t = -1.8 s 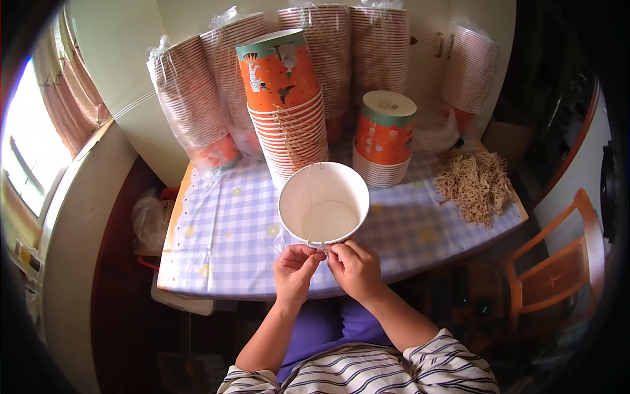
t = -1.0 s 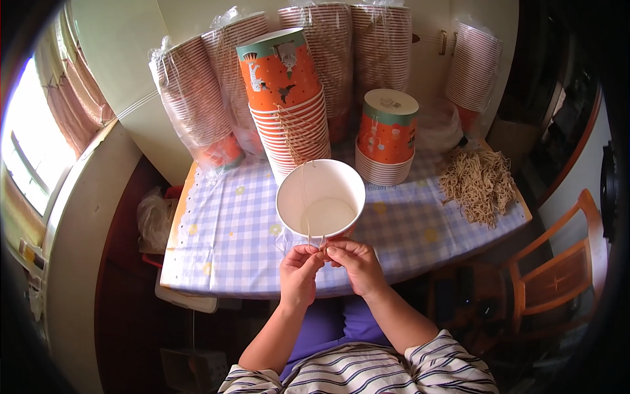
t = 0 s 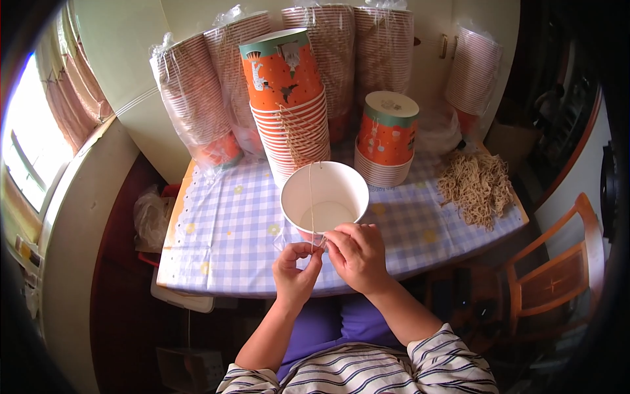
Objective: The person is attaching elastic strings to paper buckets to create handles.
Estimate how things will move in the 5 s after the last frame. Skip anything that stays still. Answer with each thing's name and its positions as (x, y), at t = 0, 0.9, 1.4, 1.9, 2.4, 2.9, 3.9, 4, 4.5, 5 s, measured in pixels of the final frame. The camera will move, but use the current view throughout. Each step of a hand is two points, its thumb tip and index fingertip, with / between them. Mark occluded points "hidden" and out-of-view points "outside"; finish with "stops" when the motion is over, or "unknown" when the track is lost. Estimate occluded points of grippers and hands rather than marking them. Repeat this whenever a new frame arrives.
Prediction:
right hand: (334, 243)/(331, 234) (339, 248)/(337, 242) (327, 247)/(325, 243) (324, 248)/(318, 245) stops

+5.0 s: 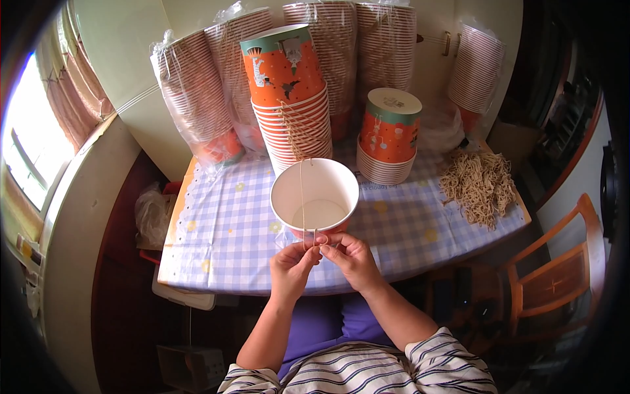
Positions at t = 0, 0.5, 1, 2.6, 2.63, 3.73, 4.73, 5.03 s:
orange paper bucket with green band: (314, 199) (315, 199) (315, 199) (305, 203) stops
tan elastic string: (303, 215) (304, 214) (305, 214) (291, 217) (288, 218) stops
left hand: (315, 248)/(317, 243) (305, 247)/(313, 245) (312, 248)/(315, 248) (298, 249)/(306, 253) (297, 249)/(304, 253) (318, 257)/(318, 249) (319, 260)/(321, 254) (302, 267)/(306, 252)
right hand: (324, 245)/(320, 241) (324, 244)/(321, 242) (324, 242)/(321, 240) (322, 241)/(319, 240) (323, 241)/(319, 240) (325, 246)/(323, 243) (321, 235)/(322, 238) (332, 212)/(328, 200)

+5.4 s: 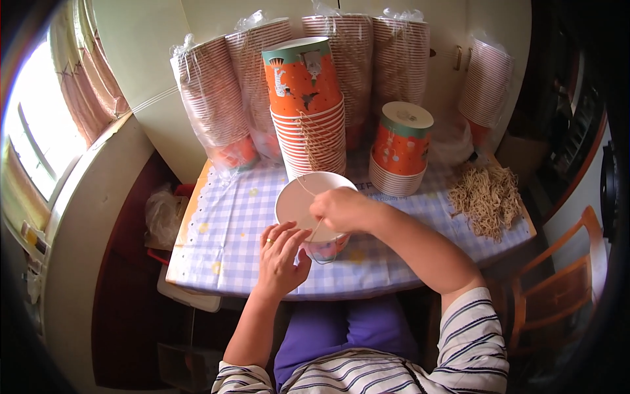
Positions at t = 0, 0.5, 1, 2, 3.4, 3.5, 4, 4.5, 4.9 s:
tan elastic string: (318, 207) (356, 220) (340, 230) (341, 229) (340, 231) (341, 231) (337, 231) stops
left hand: (298, 249)/(306, 230) (301, 250)/(312, 239) (330, 245)/(330, 233) (336, 238)/(340, 221) (333, 238)/(336, 221) stops
right hand: (330, 216)/(324, 216) (368, 227)/(362, 223) (339, 243)/(335, 243) stops

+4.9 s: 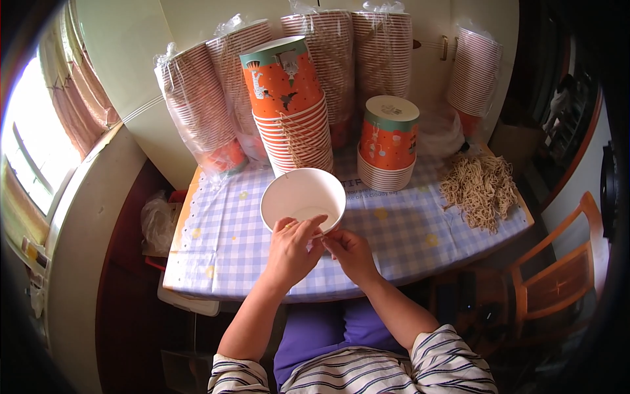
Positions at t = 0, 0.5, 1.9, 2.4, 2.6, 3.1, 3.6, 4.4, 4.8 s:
orange paper bucket with green band: (303, 204) (304, 204) (283, 224) (290, 212) (290, 211) (291, 210) (294, 209) stops
left hand: (317, 239)/(324, 218) (321, 238)/(327, 220) (319, 252)/(319, 245) (314, 248)/(315, 232) (322, 242)/(319, 228) (322, 236)/(320, 229) (325, 236)/(321, 231) (324, 231)/(320, 230) (326, 230)/(320, 230)
right hand: (324, 240)/(323, 241) (326, 240)/(323, 241) (339, 235)/(338, 239) (320, 240)/(324, 237) (319, 238)/(321, 236) (328, 235)/(329, 235) stops

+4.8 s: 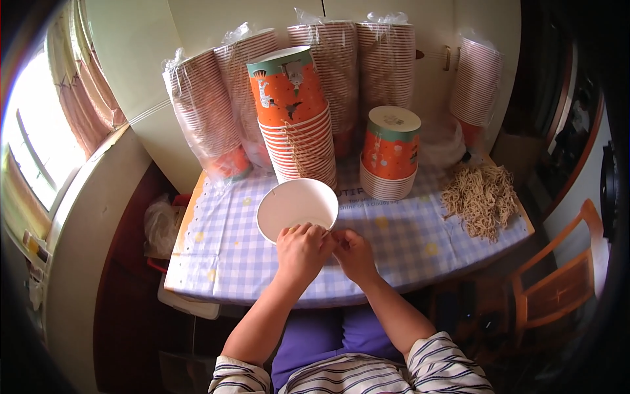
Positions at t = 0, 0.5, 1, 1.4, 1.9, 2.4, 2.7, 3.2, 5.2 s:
orange paper bucket with green band: (297, 213) (300, 219) (306, 213) (313, 208) (321, 204) (343, 198) (365, 160) (351, 32) (286, 79)
tan elastic string: (330, 230) hidden hidden hidden (325, 216) (341, 207) (348, 169) (360, 66) (299, 106)
left hand: (327, 236)/(321, 236) (275, 252)/(278, 226) (303, 244)/(299, 240) (310, 242)/(304, 236) (310, 243)/(304, 240) (298, 243)/(295, 234) (304, 236)/(300, 232) (309, 237)/(304, 235) (309, 242)/(305, 244)
right hand: (327, 242)/(329, 238) (343, 246)/(346, 245) (337, 257)/(358, 234) (334, 249)/(353, 229) (351, 242)/(355, 237) (380, 229)/(384, 222) (420, 189)/(424, 183) (431, 46)/(433, 35) (305, 44)/(308, 45)

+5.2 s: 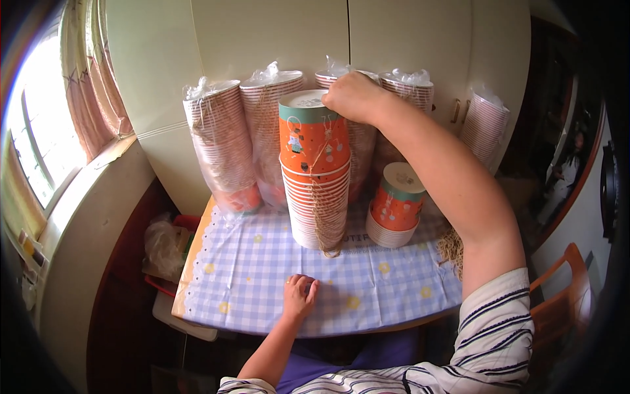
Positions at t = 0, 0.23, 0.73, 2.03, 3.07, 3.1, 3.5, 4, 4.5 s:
tan elastic string: (321, 158) (321, 159) (319, 160) (319, 180) stops
orange paper bucket with green band: (399, 197) (399, 197) (399, 197) (399, 197) (399, 197) (399, 197) (400, 197) (401, 195) (456, 164)
left hand: (317, 281)/(313, 283) (317, 281)/(313, 283) (316, 281)/(313, 283) (315, 281)/(313, 284) (343, 279)/(337, 270) (355, 274)/(348, 262) (390, 245)/(377, 226) (388, 247)/(379, 228) (390, 249)/(381, 230)
right hand: (337, 102)/(339, 103) (336, 104)/(339, 106) (338, 106)/(338, 107) (374, 134)/(367, 122) (404, 199)/(411, 188) (403, 200)/(411, 189) (404, 199)/(412, 190) (404, 196)/(411, 189) (475, 210)/(488, 206)

